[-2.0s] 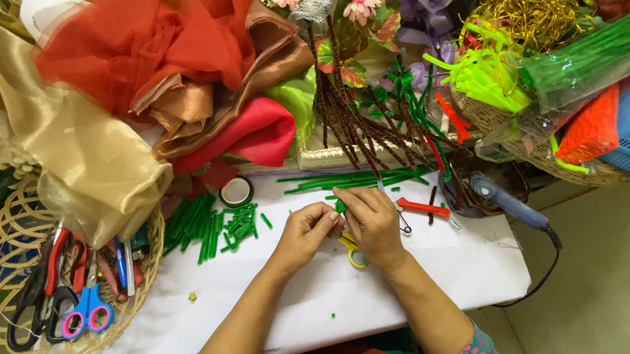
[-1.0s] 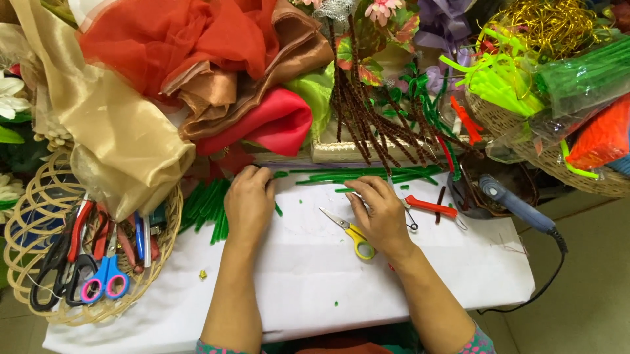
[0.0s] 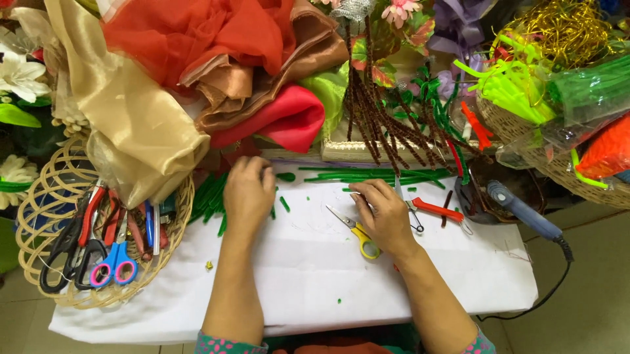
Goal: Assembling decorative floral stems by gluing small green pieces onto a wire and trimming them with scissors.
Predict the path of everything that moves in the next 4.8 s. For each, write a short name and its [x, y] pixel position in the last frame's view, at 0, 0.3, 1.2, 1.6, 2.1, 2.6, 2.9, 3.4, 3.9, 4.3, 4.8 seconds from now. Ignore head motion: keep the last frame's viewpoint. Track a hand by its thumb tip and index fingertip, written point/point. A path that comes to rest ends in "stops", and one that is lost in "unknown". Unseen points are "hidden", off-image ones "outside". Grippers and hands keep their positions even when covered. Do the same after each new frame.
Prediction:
short green pipe cleaner piece: hidden hidden hidden hidden hidden [263, 172] [334, 173] [353, 193] [347, 191] [340, 196] [326, 212]
yellow-handled scissors: [359, 234] [359, 234] [368, 247] [371, 237] [355, 224] stops
red-handled snips: [411, 204] [411, 204] [411, 204] [411, 204] [402, 217] [394, 214] [409, 219] stops
left hand: [270, 171]/[267, 168] [242, 197]/[234, 194] [226, 220]/[223, 211] [211, 218]/[216, 200] [212, 217]/[219, 196] [249, 187]/[259, 170] [335, 184]/[339, 168] [346, 208]/[350, 199] [337, 206]/[343, 198] [343, 204]/[345, 200] [328, 214]/[331, 210]
right hand: [355, 193]/[348, 188] [357, 193]/[351, 187] [346, 228]/[349, 218] [358, 219]/[359, 207] [384, 224]/[380, 204] [378, 208]/[383, 199] [367, 194]/[366, 190] [361, 197]/[357, 174] [371, 187]/[366, 179] [355, 197]/[351, 195] [345, 207]/[340, 206]

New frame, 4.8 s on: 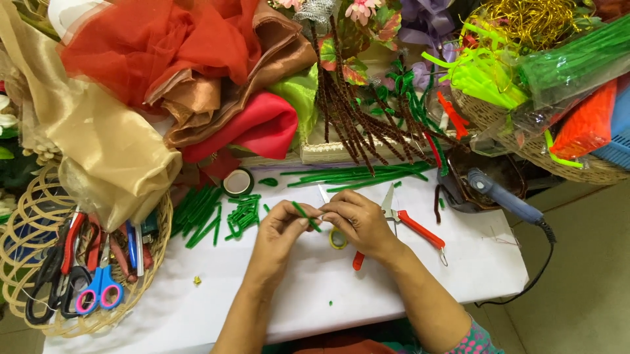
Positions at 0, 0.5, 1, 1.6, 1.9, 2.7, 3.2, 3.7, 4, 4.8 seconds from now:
short green pipe cleaner piece: [306, 216] [235, 209] [257, 195] [311, 194] [326, 186] [328, 199] [329, 195] [327, 202] [317, 196] [329, 198]
left hand: [308, 219]/[311, 214] [230, 220]/[234, 215] [255, 204]/[258, 197] [320, 198]/[318, 192] [314, 191]/[314, 174] [315, 195]/[321, 190] [326, 206]/[331, 192] [321, 199]/[327, 193] [312, 194]/[316, 191] [325, 199]/[331, 200]
right hand: [324, 210]/[320, 209] [325, 207]/[323, 205] [328, 204]/[322, 204] [326, 200]/[325, 193] [336, 189]/[334, 186] [337, 202]/[327, 201] [337, 193]/[336, 195] [330, 193]/[328, 190] [323, 206]/[323, 180] [330, 196]/[331, 191]

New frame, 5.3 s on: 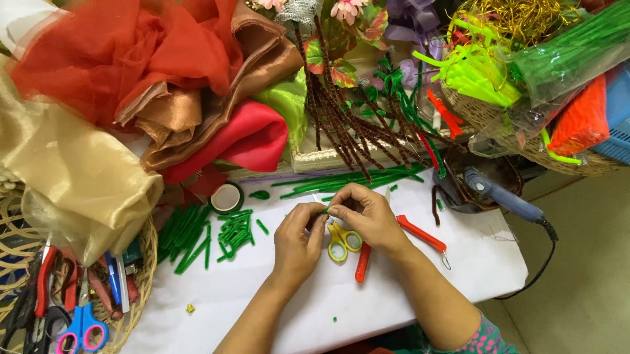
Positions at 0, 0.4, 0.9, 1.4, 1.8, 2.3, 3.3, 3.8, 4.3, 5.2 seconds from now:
short green pipe cleaner piece: [326, 210] [325, 211] [326, 206] [302, 204] [303, 207] [304, 205] [329, 221] [315, 211] [316, 214] [330, 224]
yellow-handled scissors: [338, 235] [338, 235] [338, 235] [338, 235] [338, 232] [336, 250] [400, 218] stops
blue hot glue gun: [502, 196] [502, 196] [502, 196] [502, 196] [502, 196] [502, 196] [502, 196] [494, 192] [492, 191] [391, 247]
left hand: [323, 215]/[327, 210] [323, 215]/[325, 213] [323, 214]/[325, 206] [296, 201]/[296, 196] [297, 201]/[299, 194] [297, 202]/[298, 196] [324, 219]/[328, 215] [310, 209]/[313, 207] [312, 211]/[315, 211] [323, 221]/[325, 221]
right hand: [330, 208]/[332, 206] [329, 211]/[331, 208] [330, 205]/[334, 204] [317, 230]/[320, 218] [330, 243]/[332, 221] [325, 277]/[323, 245] [335, 222]/[338, 223] [473, 216]/[513, 183] [472, 205]/[496, 205] [376, 271]/[394, 266]

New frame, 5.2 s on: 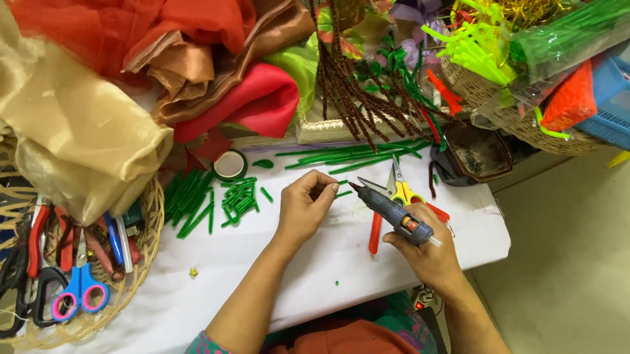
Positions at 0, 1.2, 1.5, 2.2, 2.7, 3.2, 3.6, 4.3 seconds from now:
short green pipe cleaner piece: [342, 189] [340, 188] [340, 188] [339, 188] [339, 187] [339, 188] [341, 189] [329, 184]
blue hot glue gun: [396, 214] [387, 214] [386, 214] [379, 214] [381, 214] [379, 214] [383, 213] [504, 164]
left hand: [334, 186]/[337, 186] [332, 187]/[336, 188] [331, 187]/[335, 188] [332, 186]/[333, 192] [331, 186]/[331, 193] [331, 186]/[332, 192] [333, 186]/[333, 193] [322, 182]/[326, 182]
right hand: [384, 234]/[402, 230] [374, 232]/[396, 226] [373, 231]/[395, 225] [374, 233]/[389, 227] [374, 231]/[387, 227] [372, 233]/[387, 227] [376, 232]/[391, 224] [491, 175]/[505, 162]

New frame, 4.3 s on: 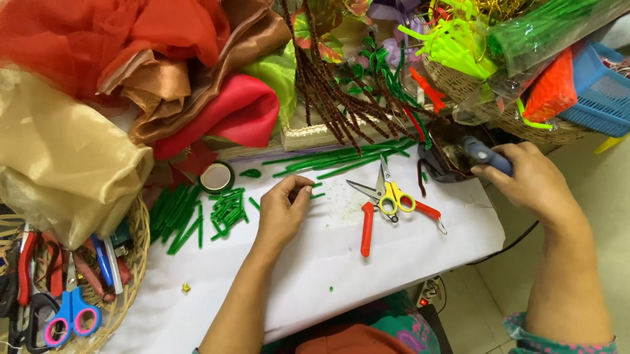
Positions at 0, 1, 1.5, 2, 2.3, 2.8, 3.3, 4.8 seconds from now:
yellow-handled scissors: [391, 191] [391, 191] [391, 191] [391, 191] [391, 191] [391, 191] [388, 181] [335, 188]
left hand: [308, 189]/[312, 188] [312, 196]/[315, 195] [312, 202]/[317, 197] [320, 204]/[321, 199] [318, 203]/[321, 198] stops
right hand: [477, 169]/[491, 155] [332, 204]/[333, 199] [330, 201]/[330, 196] [328, 197]/[331, 195] [339, 193]/[333, 187] [337, 196]/[330, 190] [381, 191]/[376, 185] [328, 177]/[339, 178]

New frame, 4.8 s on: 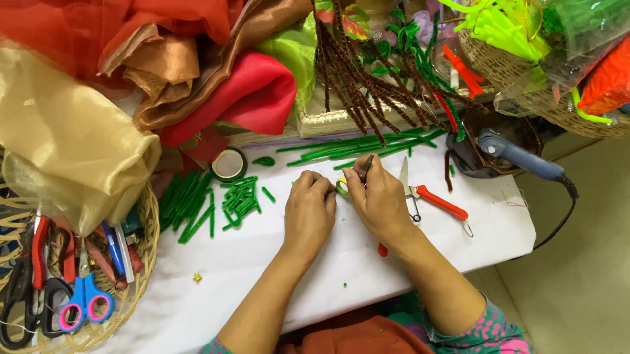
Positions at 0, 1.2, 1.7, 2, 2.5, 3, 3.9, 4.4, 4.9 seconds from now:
yellow-handled scissors: [352, 180] [353, 176] [359, 177] [362, 180] [356, 178] [360, 179] [355, 177] [354, 178] [382, 168]
right hand: [347, 170]/[358, 171] [346, 164]/[356, 164] [355, 158]/[363, 160] [359, 164]/[367, 165] [350, 166]/[360, 169] [358, 162]/[365, 167] [350, 167]/[358, 170] [349, 166]/[357, 169] [387, 151]/[389, 157]

